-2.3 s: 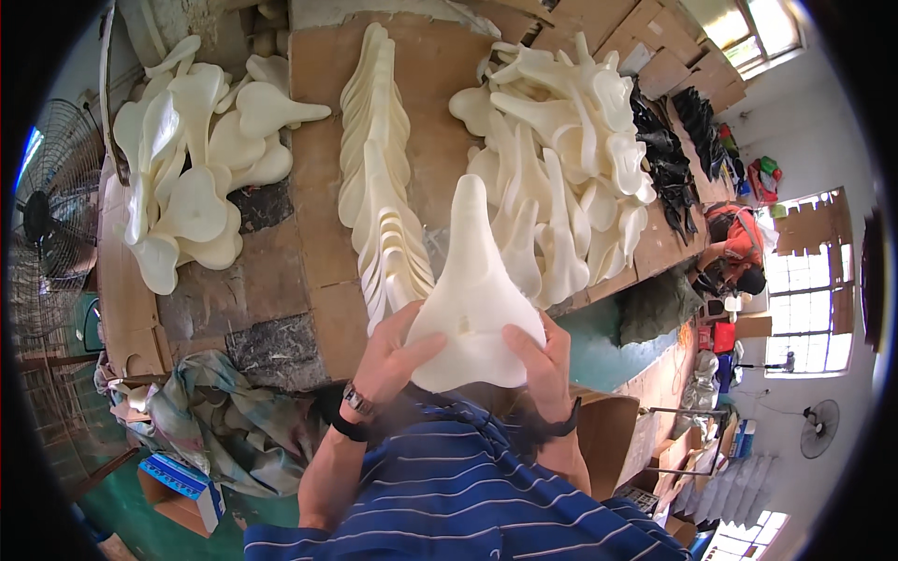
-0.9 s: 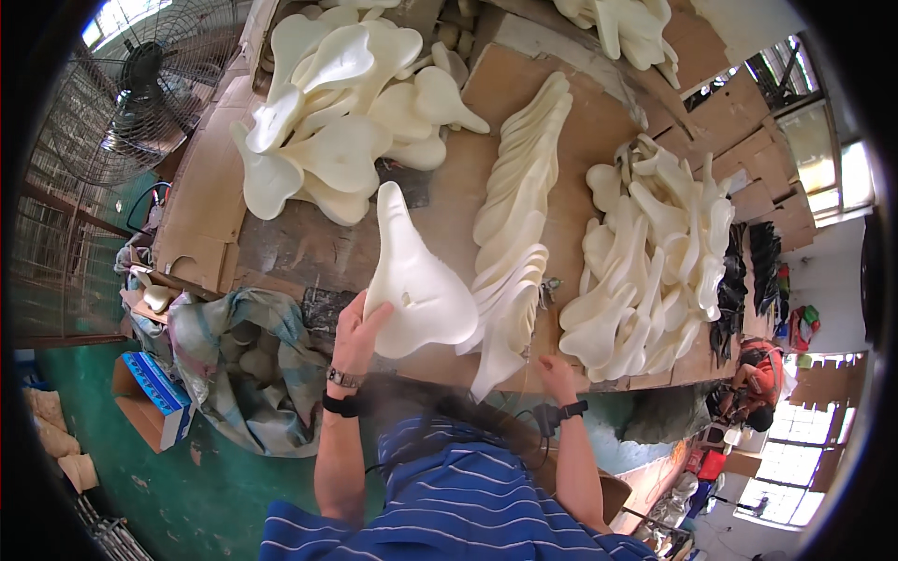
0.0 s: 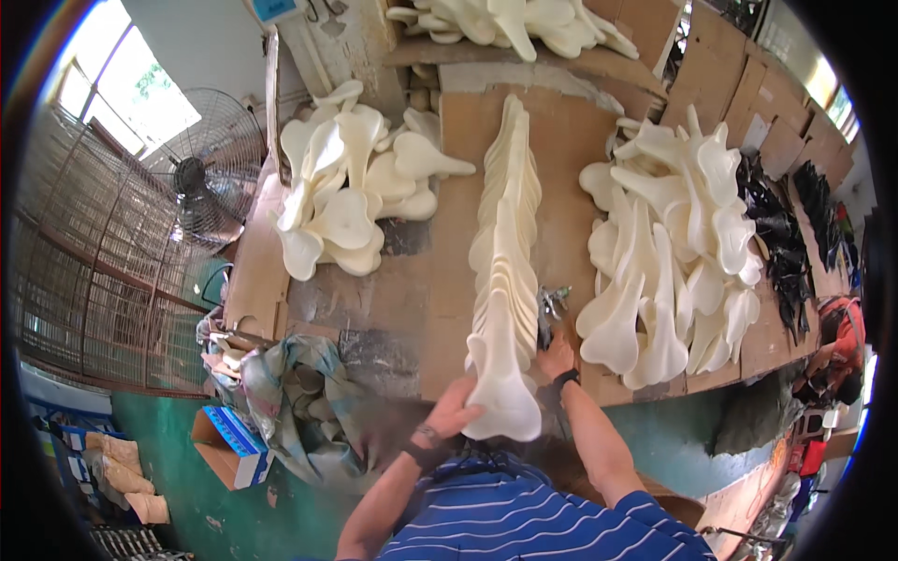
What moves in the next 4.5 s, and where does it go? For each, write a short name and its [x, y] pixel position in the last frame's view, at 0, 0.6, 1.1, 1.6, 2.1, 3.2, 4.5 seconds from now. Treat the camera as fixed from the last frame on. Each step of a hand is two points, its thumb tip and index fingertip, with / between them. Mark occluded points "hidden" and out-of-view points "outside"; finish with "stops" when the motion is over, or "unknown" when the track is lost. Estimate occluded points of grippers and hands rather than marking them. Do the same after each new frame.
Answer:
metal spray gun with green collar: [550, 311] [559, 308] [561, 307] [568, 308] [561, 310] [560, 297] [560, 297]
white foam bicycle saddle pad: [501, 386] [510, 365] [510, 359] [520, 354] [513, 359] [468, 307] [476, 290]
left hand: [479, 409]/[480, 385] [488, 382]/[486, 363] [484, 380]/[479, 363] [490, 373]/[490, 354] [487, 371]/[488, 357] [445, 330]/[448, 315] [470, 300]/[470, 295]
right hand: [539, 350]/[552, 333] [553, 340]/[566, 332] [554, 341]/[558, 342] [562, 343]/[568, 337] [557, 341]/[567, 332] [527, 324]/[521, 313] [496, 319]/[509, 312]

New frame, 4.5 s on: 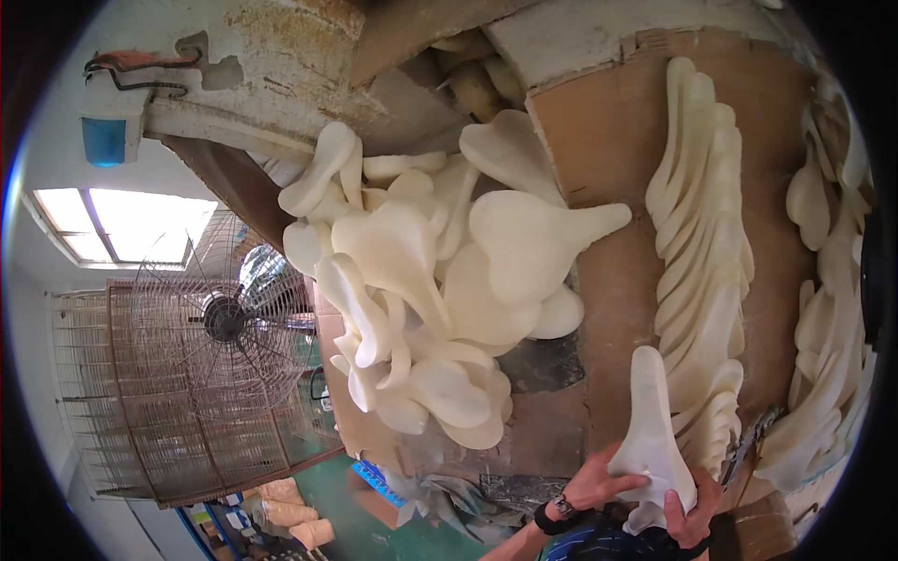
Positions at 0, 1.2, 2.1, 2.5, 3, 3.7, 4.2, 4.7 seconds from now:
metal spray gun with green collar: [752, 439] [746, 408] [766, 546] hidden hidden hidden hidden hidden
white foam bicycle saddle pad: [651, 442] [606, 522] [589, 532] [648, 547] [687, 490] [688, 483] [687, 471] [639, 541]
left hand: [643, 480]/[643, 442] [601, 513]/[600, 495] [587, 529]/[584, 507] [630, 540]/[635, 511] [660, 493]/[655, 466] [660, 488]/[658, 460] [648, 480]/[655, 448] [615, 541]/[622, 512]
right hand: [671, 498]/[689, 477] [733, 458]/[747, 443] outside unknown

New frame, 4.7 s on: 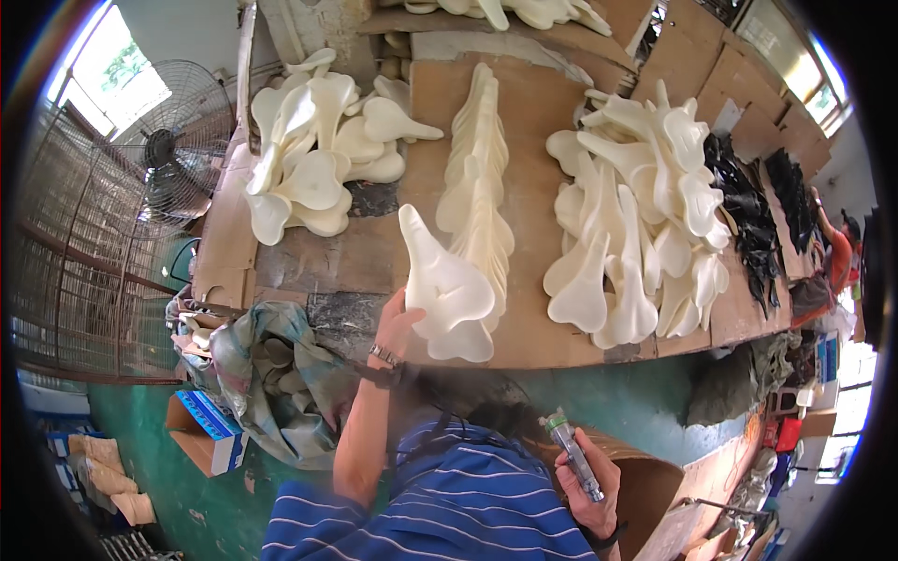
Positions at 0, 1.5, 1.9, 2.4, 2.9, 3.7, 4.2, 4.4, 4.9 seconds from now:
metal spray gun with green collar: [572, 453] [544, 426] [545, 446] [547, 473] [577, 476] [558, 482] [581, 462] [571, 464] [572, 465]
white foam bicycle saddle pad: [442, 283] [291, 267] stops
bunch of white foam saddle pads: hidden hidden hidden [477, 287] [477, 288] [434, 285] [443, 321] [474, 324] [470, 336]
left hand: [423, 312]/[425, 286] [452, 326]/[438, 310] [440, 338]/[433, 328] [444, 294]/[445, 281] [447, 297]/[443, 281] [404, 308]/[398, 292] [411, 336]/[408, 319] [443, 332]/[444, 319] [436, 347]/[436, 332]
right hand: [562, 467]/[577, 432] [535, 443]/[547, 405] [539, 463]/[550, 426] [541, 488]/[552, 449] [562, 485]/[586, 450] [547, 497]/[564, 459] [564, 476]/[588, 436] [554, 479]/[578, 439] [557, 478]/[579, 441]

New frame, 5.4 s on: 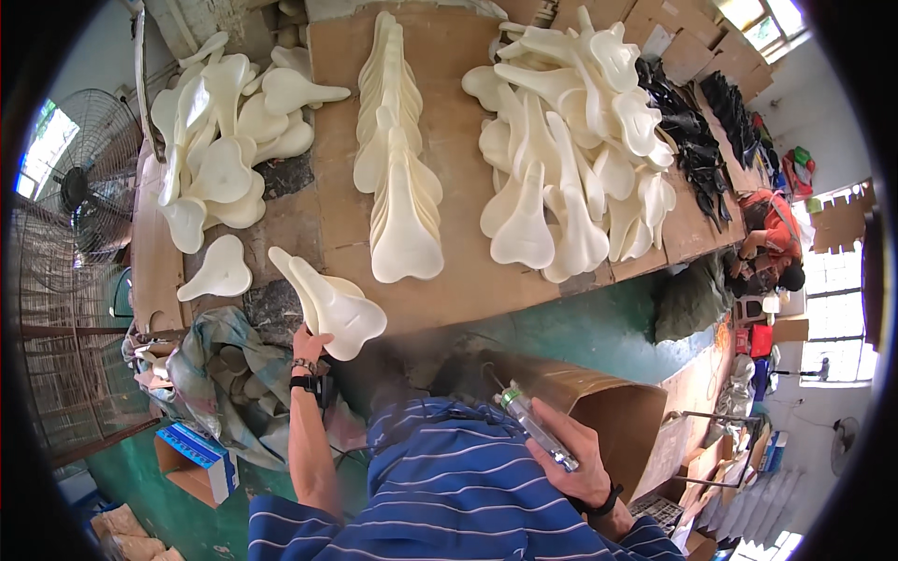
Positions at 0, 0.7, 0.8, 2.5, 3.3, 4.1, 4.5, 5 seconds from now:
metal spray gun with green collar: [535, 426] [547, 411] [547, 410] [535, 409] [546, 391] [518, 352] [524, 323] [541, 323]
bunch of white foam saddle pads: [334, 306] [436, 265] [437, 266] [429, 252] [332, 278] [436, 242] [432, 240] [463, 189]
left hand: [327, 333]/[317, 318] [405, 287]/[396, 263] [402, 293]/[392, 267] [397, 272]/[390, 248] [319, 313]/[307, 298] [406, 276]/[410, 250] [399, 268]/[402, 241] [412, 239]/[418, 203]
right hand: [531, 443]/[538, 398] [537, 426]/[550, 381] [536, 428]/[549, 383] [524, 432]/[536, 386] [529, 401]/[548, 360] [508, 371]/[521, 327] [516, 341]/[531, 291] [527, 335]/[547, 302]

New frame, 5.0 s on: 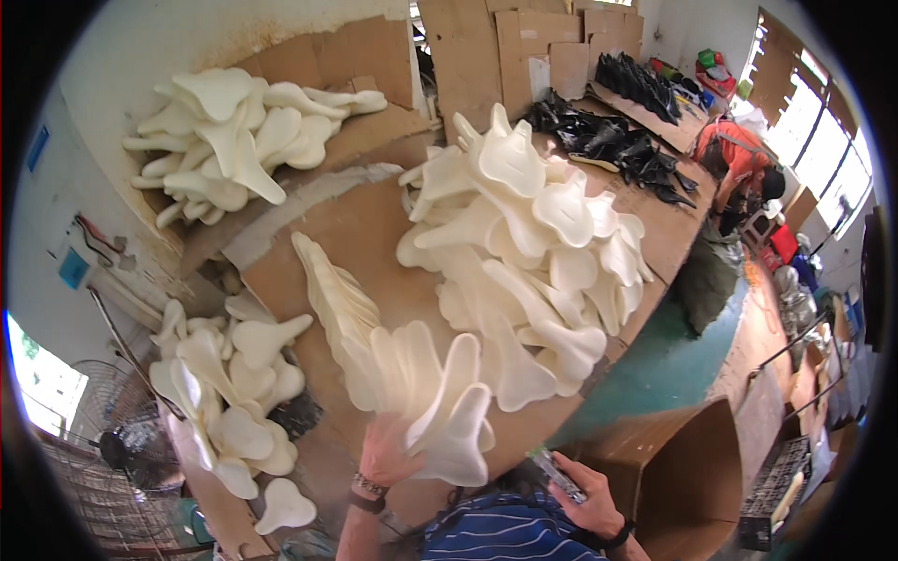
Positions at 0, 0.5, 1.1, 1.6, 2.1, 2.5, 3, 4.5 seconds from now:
metal spray gun with green collar: [557, 475] [561, 454] [552, 421] [552, 418] [540, 404] [539, 414] [537, 432] [543, 522]
bunch of white foam saddle pads: [439, 404] [504, 298] [362, 106] [372, 101] [446, 126] [284, 54] [284, 54] hidden
bunch of white foam saddle pads: hidden hidden hidden hidden hidden hidden [397, 398] [385, 445]
left hand: [422, 453]/[411, 423] [446, 358]/[451, 312] [352, 127]/[325, 121] [362, 118]/[341, 113] [418, 129]/[408, 115] [320, 104]/[299, 103] [362, 391]/[355, 383] [379, 476]/[369, 464]
right hand: [550, 489]/[555, 457] [563, 465]/[563, 437] [552, 432]/[554, 406] [550, 428]/[553, 402] [544, 418]/[544, 398] [538, 421]/[538, 399] [535, 447]/[533, 411] [548, 535]/[533, 503]

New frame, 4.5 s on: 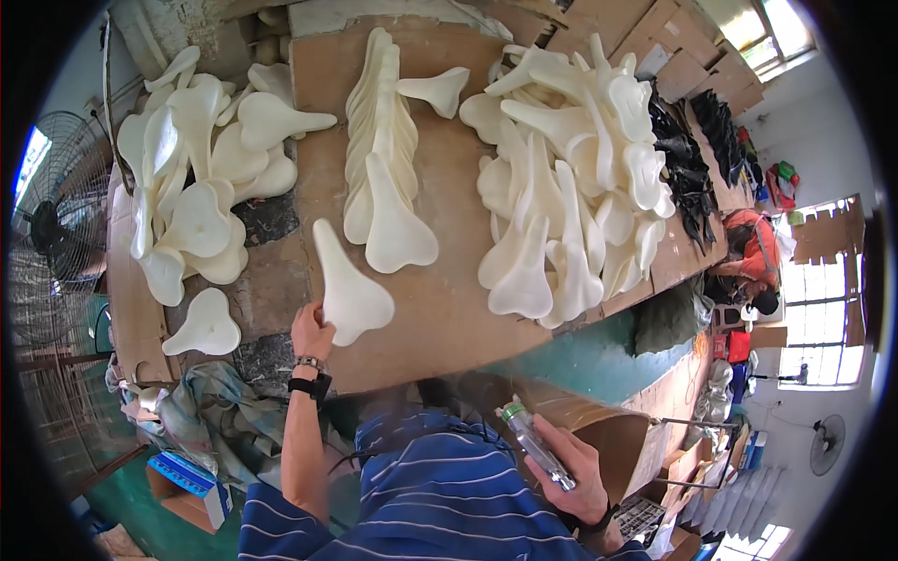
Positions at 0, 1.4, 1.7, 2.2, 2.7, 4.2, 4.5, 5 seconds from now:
metal spray gun with green collar: [536, 445] [541, 407] [545, 407] [520, 413] [555, 389] [536, 362] [543, 371] [526, 383]
bunch of white foam saddle pads: [348, 290] [308, 294] [364, 259] [333, 269] [371, 227] hidden hidden hidden
left hand: [327, 323]/[321, 305] [294, 325]/[282, 310] [338, 290]/[329, 261] [316, 301]/[299, 278] [342, 265]/[332, 230] [452, 146]/[452, 108] [388, 234]/[383, 214] [345, 236]/[341, 226]
right hand: [532, 461]/[539, 419] [527, 424]/[546, 377] [533, 422]/[551, 379] [516, 429]/[524, 384] [536, 401]/[560, 353] [530, 379]/[544, 344] [534, 383]/[548, 343] [518, 400]/[529, 350]

